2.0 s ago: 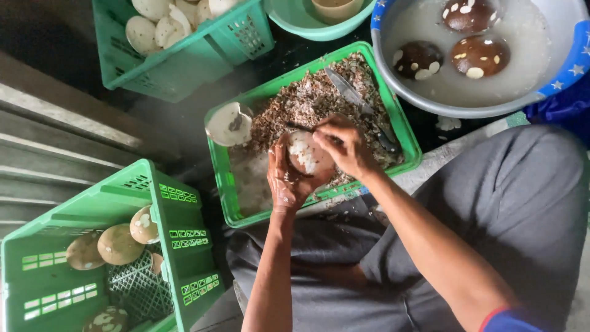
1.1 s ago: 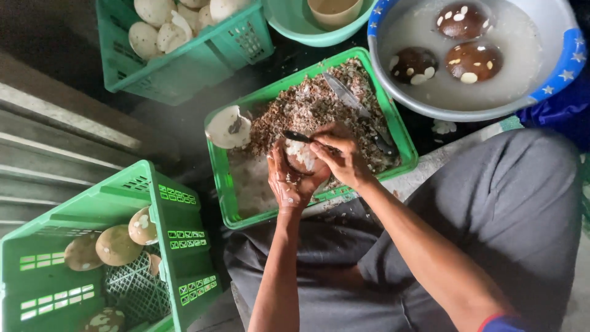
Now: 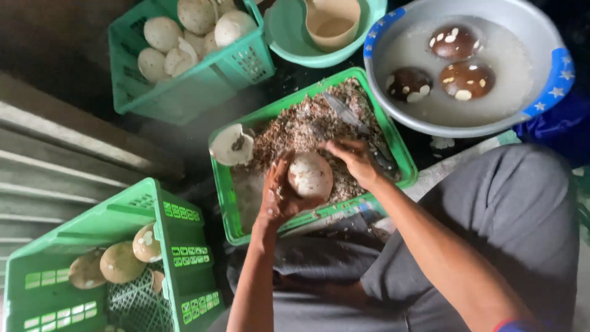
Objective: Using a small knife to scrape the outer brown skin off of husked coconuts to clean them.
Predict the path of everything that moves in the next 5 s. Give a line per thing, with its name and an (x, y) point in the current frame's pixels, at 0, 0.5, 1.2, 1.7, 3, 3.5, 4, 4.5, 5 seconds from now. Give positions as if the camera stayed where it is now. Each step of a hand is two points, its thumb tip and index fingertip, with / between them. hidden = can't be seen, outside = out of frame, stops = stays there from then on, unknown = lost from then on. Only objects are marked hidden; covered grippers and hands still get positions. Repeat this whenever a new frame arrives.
partly peeled coconut: (310, 175) (309, 176) (305, 171) (307, 174) (295, 188) (296, 179) (299, 177) (296, 173) (295, 174)
small black peeling knife: (319, 136) (324, 135) (296, 161) (301, 149) (288, 179) (300, 149) (313, 149) (288, 152) (290, 154)
left hand: (324, 202)/(292, 148) (331, 199)/(284, 153) (327, 189)/(281, 156) (318, 195)/(280, 158) (326, 194)/(278, 162) (322, 194)/(276, 163) (322, 199)/(278, 157) (321, 189)/(282, 159) (318, 189)/(278, 158)
right hand: (323, 143)/(322, 147) (330, 146)/(327, 145) (309, 159)/(307, 158) (308, 156)/(307, 155) (305, 174)/(302, 173) (308, 160)/(306, 161) (319, 160)/(316, 162) (297, 165)/(297, 165) (305, 165)/(300, 163)

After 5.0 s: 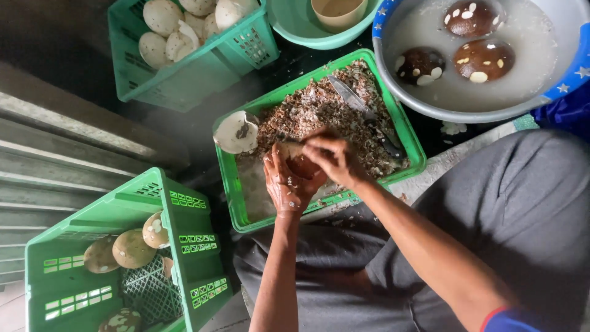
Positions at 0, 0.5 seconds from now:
small black peeling knife: (295, 140) (324, 127)
right hand: (311, 151)/(306, 149) (327, 140)/(326, 138)

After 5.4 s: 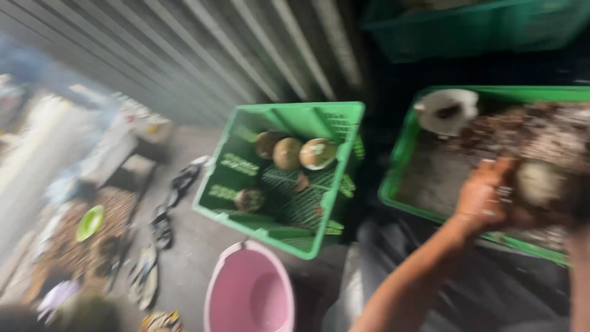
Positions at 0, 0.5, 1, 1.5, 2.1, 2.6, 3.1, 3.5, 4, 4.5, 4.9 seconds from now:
partly peeled coconut: (541, 184) (514, 194) (528, 204) (516, 203) (529, 204) (543, 207) (524, 200) (539, 210) (529, 200) (520, 203) (534, 202)
small black peeling knife: hidden (498, 176) (502, 174) (510, 180) (549, 171) outside (477, 199) (579, 174) (531, 168) (527, 174) (571, 171)
left hand: (534, 215)/(517, 162) (543, 238)/(507, 167) (554, 241)/(515, 171) (552, 240)/(510, 175) (551, 239)/(506, 165) (552, 251)/(540, 169) (562, 241)/(523, 175) (536, 252)/(525, 169) (559, 246)/(522, 174) (566, 249)/(513, 180) (573, 255)/(505, 169)
right hand: outside/(581, 184) (529, 189)/(526, 182) (532, 174)/(528, 175) (534, 185)/(531, 185) outside/(580, 185) outside/(583, 195) (514, 199)/(513, 196) (569, 192)/(567, 192) (544, 185)/(541, 183) (543, 189)/(538, 192) (574, 184)/(567, 187)

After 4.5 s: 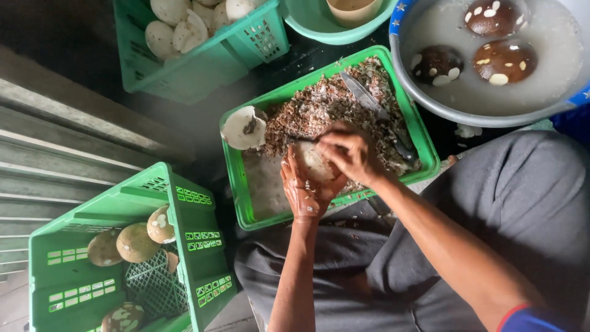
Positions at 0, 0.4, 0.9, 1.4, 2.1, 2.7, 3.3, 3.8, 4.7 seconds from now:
small black peeling knife: (306, 139) (330, 122) (303, 128) (311, 125) (310, 123) (311, 129) (303, 141) (308, 137) (312, 131)
left hand: (353, 176)/(300, 149) (356, 180)/(293, 143) (348, 181)/(299, 142) (351, 182)/(298, 144) (347, 178)/(291, 144) (350, 180)/(300, 141) (349, 178)/(293, 139) (346, 175)/(294, 139) (349, 172)/(305, 137)
right hand: (319, 146)/(320, 148) (335, 130)/(335, 133) (315, 138)/(312, 136) (322, 142)/(322, 143) (322, 140)/(321, 140) (323, 136)/(321, 135) (317, 140)/(316, 140) (321, 138)/(320, 139) (324, 138)/(323, 138)

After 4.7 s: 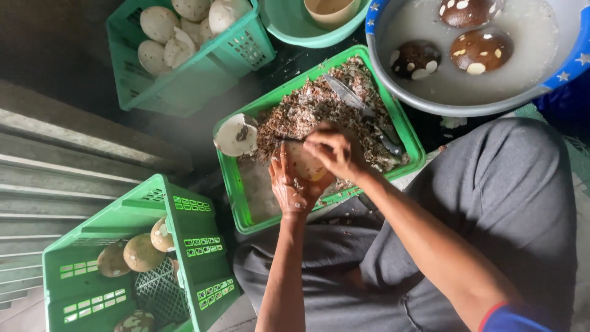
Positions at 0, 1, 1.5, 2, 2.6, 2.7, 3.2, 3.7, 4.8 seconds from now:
small black peeling knife: (294, 139) (309, 134) (294, 132) (300, 136) (328, 117) (330, 116) (329, 118) (302, 127) (311, 124)
left hand: (335, 177)/(289, 146) (331, 174)/(286, 144) (335, 171)/(286, 144) (331, 165)/(282, 142) (333, 170)/(282, 135) (337, 177)/(286, 139) (331, 184)/(289, 137) (334, 184)/(285, 144) (322, 171)/(277, 145)
right hand: (306, 146)/(306, 145) (312, 144)/(312, 142) (301, 139)/(302, 139) (309, 143)/(307, 143) (332, 132)/(331, 130) (334, 130)/(334, 127) (331, 134)/(330, 132) (309, 138)/(308, 134) (322, 133)/(318, 133)

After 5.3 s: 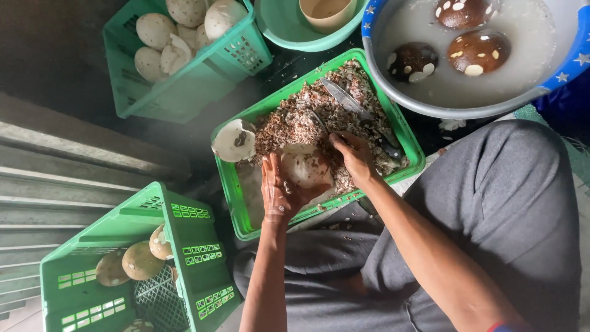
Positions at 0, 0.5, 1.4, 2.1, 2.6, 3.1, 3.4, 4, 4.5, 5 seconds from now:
small black peeling knife: (323, 125) (273, 150) (304, 139) (289, 137) (296, 138) (276, 155) (293, 136) (280, 163) (290, 152) (312, 122)
left hand: (306, 183)/(280, 146) (329, 183)/(279, 149) (329, 181)/(277, 149) (330, 178)/(274, 151) (322, 182)/(273, 154) (326, 176)/(274, 157) (324, 181)/(270, 160) (328, 177)/(285, 146) (312, 182)/(282, 144) (317, 193)/(289, 140)
right hand: (329, 137)/(328, 135) (289, 155)/(287, 152) (309, 146)/(309, 141) (294, 144)/(296, 142) (301, 148)/(301, 148) (286, 159)/(288, 159) (301, 142)/(303, 143) (300, 155)/(299, 154) (302, 144)/(302, 144) (321, 132)/(319, 135)

